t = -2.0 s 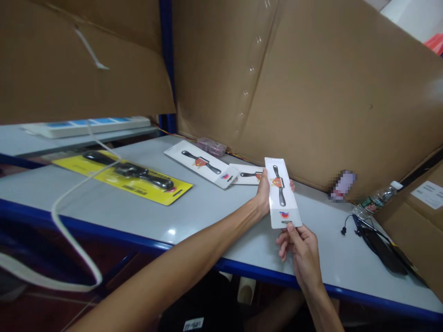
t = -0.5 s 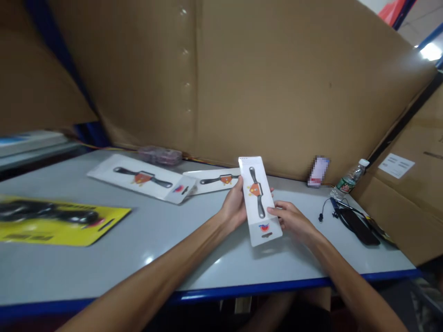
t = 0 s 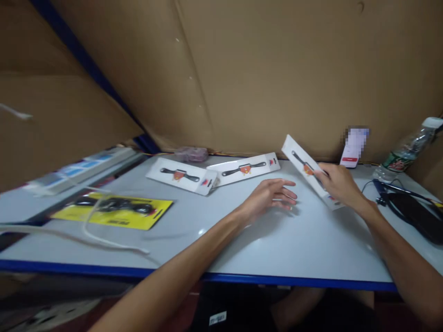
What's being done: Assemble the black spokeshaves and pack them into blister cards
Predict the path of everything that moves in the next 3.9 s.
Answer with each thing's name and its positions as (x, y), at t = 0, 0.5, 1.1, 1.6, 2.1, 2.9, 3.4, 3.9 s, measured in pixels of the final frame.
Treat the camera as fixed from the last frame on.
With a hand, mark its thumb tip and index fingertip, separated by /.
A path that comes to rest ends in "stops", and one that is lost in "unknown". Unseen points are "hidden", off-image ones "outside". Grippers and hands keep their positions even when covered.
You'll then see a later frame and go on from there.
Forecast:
yellow spokeshave blister card with white back: (311, 172) (309, 168) (314, 171) (284, 180) (272, 183) (278, 186) stops
yellow spokeshave blister card with white back: (244, 169) (245, 164) (267, 192) (273, 212) (275, 215) stops
yellow spokeshave blister card with white back: (181, 175) (181, 175) (181, 175) (181, 175) (181, 175) (179, 167) (276, 188) (287, 174)
yellow spokeshave blister card with white back: (114, 209) (114, 209) (114, 209) (114, 209) (114, 209) (114, 209) (114, 209) (131, 207)
left hand: (287, 177)/(294, 183) (247, 170)/(251, 157) (264, 192)/(272, 187) (270, 220)/(279, 206) (220, 189)/(215, 166) (129, 162)/(128, 162) (227, 177)/(233, 181) (115, 210)/(132, 193)
right hand: (312, 170)/(310, 176) (326, 182)/(321, 182) (327, 181)/(324, 180) (294, 191)/(298, 187) (287, 191)/(286, 186) (281, 192)/(283, 184) (299, 179)/(301, 179) (312, 168)/(314, 170)

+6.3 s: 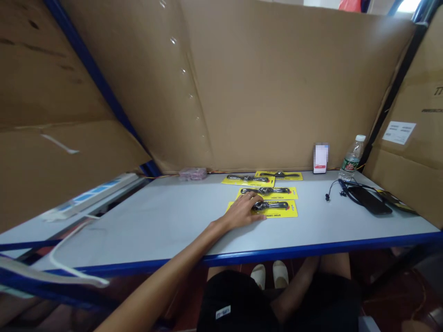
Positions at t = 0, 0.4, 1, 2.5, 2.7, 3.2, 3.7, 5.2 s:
yellow spokeshave blister card with white back: (263, 208) (261, 214) (255, 215) (253, 211) (252, 212) (252, 210) (260, 211) (258, 210)
left hand: (265, 216)/(263, 203) (263, 221)/(261, 210) (272, 226)/(272, 201) (271, 220)/(272, 197) (268, 221)/(270, 197) (275, 221)/(267, 203) (268, 211)/(263, 206) (267, 212)/(264, 207)

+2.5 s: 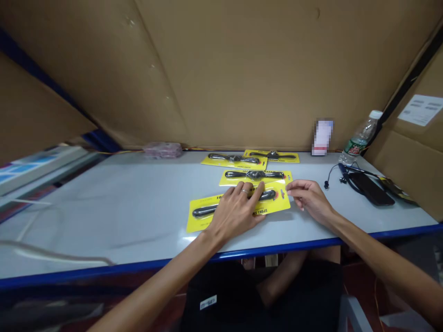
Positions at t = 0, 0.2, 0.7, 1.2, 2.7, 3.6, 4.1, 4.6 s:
yellow spokeshave blister card with white back: (239, 205) (239, 203) (238, 200) (248, 204) (244, 201) (230, 200) (214, 198) (216, 198)
left hand: (262, 210)/(265, 184) (259, 210)/(262, 184) (267, 213)/(258, 191) (259, 201)/(254, 194) (257, 201)/(255, 195) (250, 202)/(246, 195) (235, 207)/(231, 202) (230, 208)/(229, 203)
right hand: (288, 192)/(286, 191) (284, 189)/(286, 183) (282, 191)/(284, 183) (286, 189)/(286, 179) (288, 192)/(289, 183) (277, 193)/(284, 186) (263, 193)/(273, 193) (261, 192)/(275, 197)

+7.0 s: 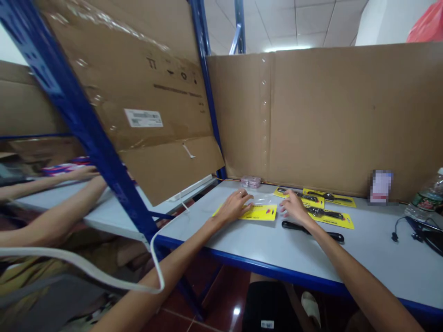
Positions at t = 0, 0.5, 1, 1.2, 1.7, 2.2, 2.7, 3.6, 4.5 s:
yellow spokeshave blister card with white back: (248, 212) (239, 206) (238, 202) stops
left hand: (252, 204)/(254, 201) (250, 212)/(252, 201) (306, 216)/(308, 204) (323, 224)/(323, 212) (323, 224)/(323, 214) (331, 227)/(330, 208) (333, 226)/(329, 207) (332, 224)/(327, 210) (321, 217)/(321, 214)
right hand: (286, 201)/(285, 194) (355, 203)/(350, 202) unknown

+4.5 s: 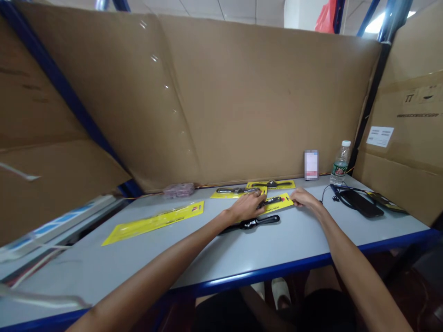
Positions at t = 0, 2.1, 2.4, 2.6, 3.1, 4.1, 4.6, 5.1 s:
yellow spokeshave blister card with white back: (265, 206) hidden (282, 180) (243, 190) (164, 232) (147, 239) stops
yellow spokeshave blister card with white back: (235, 192) (235, 192) (235, 192) (235, 192) (235, 192) (245, 193) (239, 193) (237, 195)
left hand: (263, 206)/(264, 203) (257, 210)/(257, 193) (221, 210)/(220, 188) (193, 222)/(191, 198) (167, 238)/(171, 222) (239, 202)/(235, 195) (245, 201)/(242, 193) (245, 201)/(243, 192)

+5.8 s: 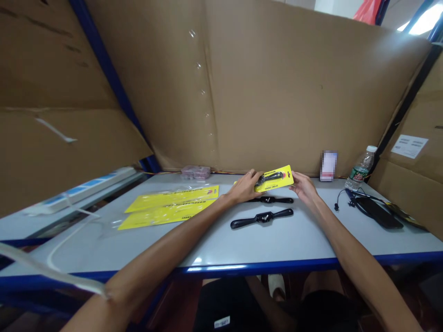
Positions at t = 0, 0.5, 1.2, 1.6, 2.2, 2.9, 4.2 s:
right hand: (291, 171)/(289, 174) (291, 174)/(292, 177) (290, 176)/(290, 179) (292, 173)/(292, 177) (290, 177)/(289, 166) stops

